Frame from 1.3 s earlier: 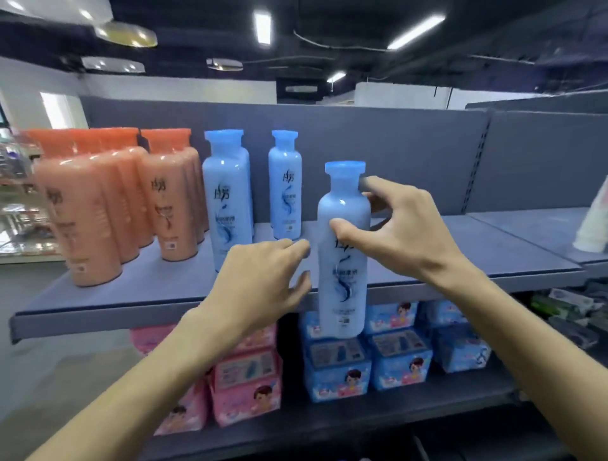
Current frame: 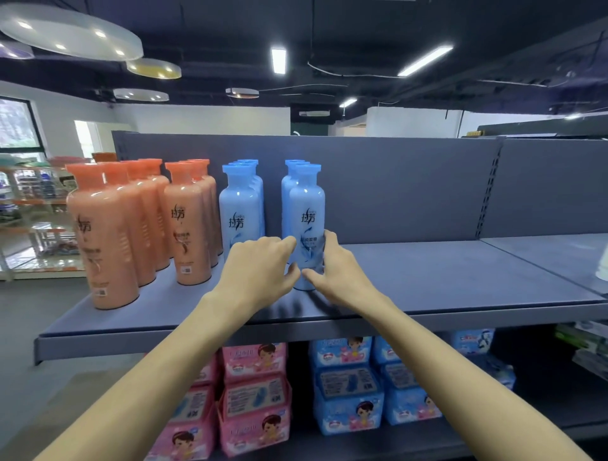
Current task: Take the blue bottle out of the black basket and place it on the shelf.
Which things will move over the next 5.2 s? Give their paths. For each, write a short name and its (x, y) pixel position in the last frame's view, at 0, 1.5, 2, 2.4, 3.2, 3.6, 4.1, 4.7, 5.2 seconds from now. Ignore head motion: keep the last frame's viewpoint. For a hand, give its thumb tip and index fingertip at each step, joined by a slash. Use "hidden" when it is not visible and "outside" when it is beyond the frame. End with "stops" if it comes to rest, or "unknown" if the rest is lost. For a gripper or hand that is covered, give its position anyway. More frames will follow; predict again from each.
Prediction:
blue shampoo bottle: (307, 226) (295, 220) stops
blue shampoo bottle: hidden outside outside outside outside outside outside outside (379, 439)
left hand: (297, 256)/(287, 251) (317, 275)/(306, 269) (346, 341)/(334, 337) (345, 433)/(339, 420) outside outside outside outside (311, 401)/(308, 374)
right hand: (305, 269)/(316, 238) (332, 276)/(336, 247) (364, 339)/(360, 311) (379, 415)/(376, 389) outside outside outside outside/(375, 452) (349, 357)/(373, 328)

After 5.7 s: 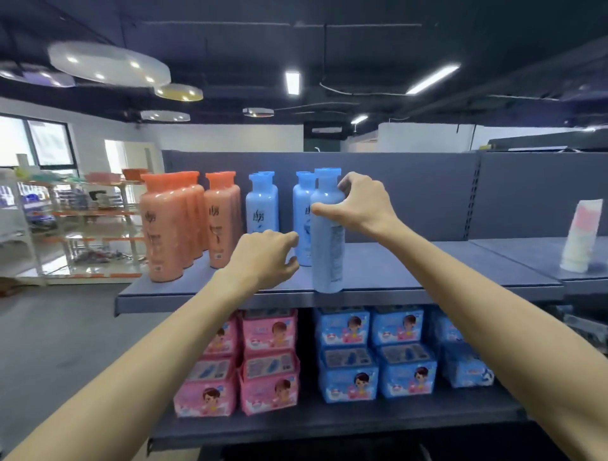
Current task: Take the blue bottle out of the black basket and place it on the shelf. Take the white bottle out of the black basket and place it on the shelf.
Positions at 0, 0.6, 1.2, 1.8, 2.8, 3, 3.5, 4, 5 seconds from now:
blue shampoo bottle: (328, 231) (320, 233) (318, 230) (312, 226) (309, 226) stops
left hand: (296, 254)/(292, 243) (289, 259)/(285, 253) (282, 259)/(276, 252) (280, 259)/(274, 252) (279, 262)/(274, 255) (292, 268)/(287, 259) (322, 313)/(315, 309) outside outside
right hand: (315, 205)/(337, 193) (301, 220)/(330, 202) (310, 243)/(332, 224) (308, 251)/(327, 236) (314, 262)/(330, 252) (323, 268)/(339, 257) (355, 307)/(357, 292) outside outside

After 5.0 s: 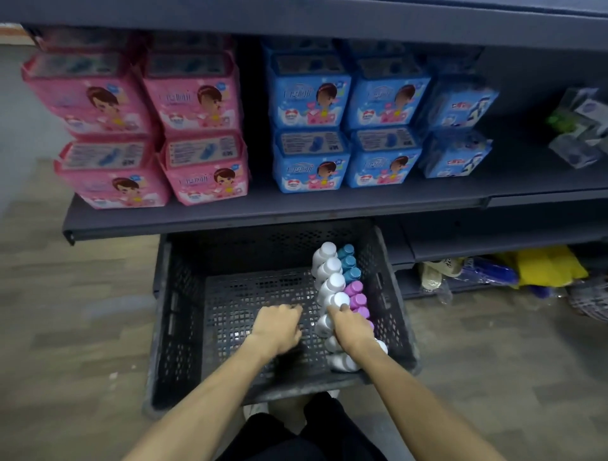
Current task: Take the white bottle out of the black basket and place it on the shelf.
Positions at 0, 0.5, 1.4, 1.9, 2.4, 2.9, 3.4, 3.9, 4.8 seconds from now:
white bottle: (326, 325) (324, 323) (347, 164) (380, 36) outside outside outside outside outside
left hand: (299, 324)/(295, 311) (298, 329)/(292, 316) (300, 167)/(295, 152) (312, 58)/(311, 43) outside outside outside outside outside
right hand: (347, 324)/(334, 307) (339, 315)/(328, 309) (340, 151)/(353, 116) outside outside outside outside outside outside

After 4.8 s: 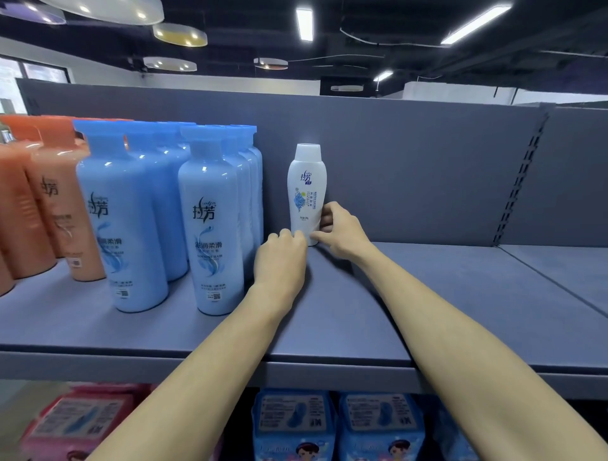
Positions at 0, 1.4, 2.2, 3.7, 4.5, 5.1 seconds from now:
left hand: (285, 248)/(297, 244) (263, 352)/(252, 331) outside outside outside (277, 452)/(272, 427)
right hand: (314, 236)/(319, 217) (301, 314)/(313, 279) outside outside outside outside/(327, 409)

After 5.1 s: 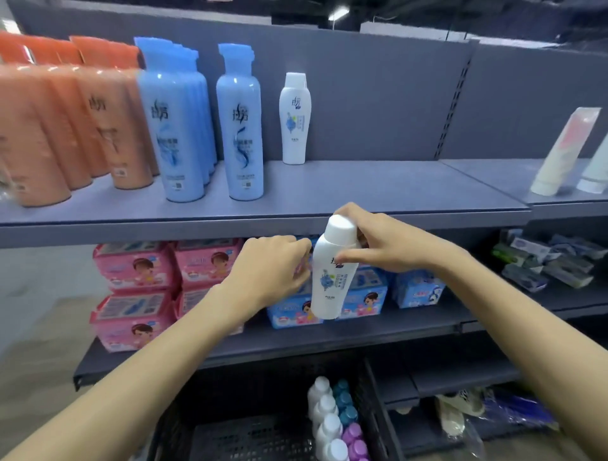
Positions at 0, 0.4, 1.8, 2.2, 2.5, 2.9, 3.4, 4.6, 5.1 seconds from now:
white bottle: (333, 267) (346, 170) (335, 138) (323, 130) (313, 125) (302, 121) (298, 119) stops
left hand: (307, 261)/(300, 252) (314, 175)/(306, 163) (301, 175)/(293, 168) (285, 175)/(290, 176) (285, 170)/(292, 165) (287, 165)/(295, 159) (286, 164)/(291, 161) (304, 162)/(306, 157) (288, 187)/(289, 171)
right hand: (334, 257)/(336, 230) (345, 148)/(340, 115) (330, 189)/(341, 163) (321, 178)/(332, 151) (312, 169)/(321, 144) (303, 163)/(312, 143) (301, 163)/(309, 143) (332, 162)/(339, 149) (322, 189)/(327, 170)

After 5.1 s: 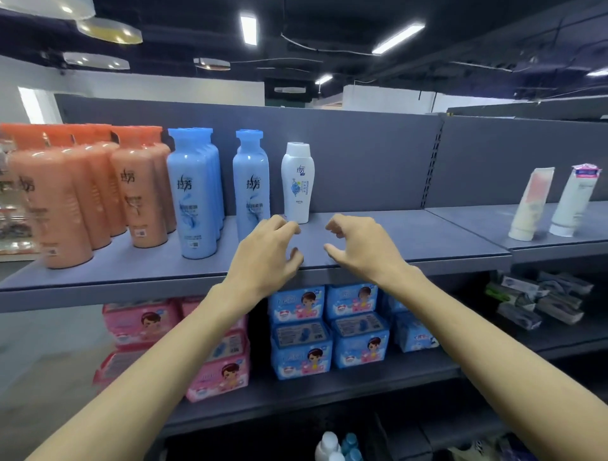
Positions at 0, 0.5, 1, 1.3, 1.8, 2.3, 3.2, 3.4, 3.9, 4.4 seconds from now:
white bottle: hidden outside outside outside outside outside (327, 388) (332, 370) (345, 289) (340, 224)
left hand: (296, 246)/(297, 231) (315, 398)/(319, 379) outside outside outside outside (294, 396)/(293, 378) (303, 362)/(294, 356) (312, 284)/(304, 277) (310, 222)/(304, 212)
right hand: (326, 245)/(329, 228) (337, 401)/(341, 384) outside outside outside outside (332, 382)/(330, 356) (335, 363)/(331, 334) (349, 273)/(341, 241) (337, 188)/(330, 168)

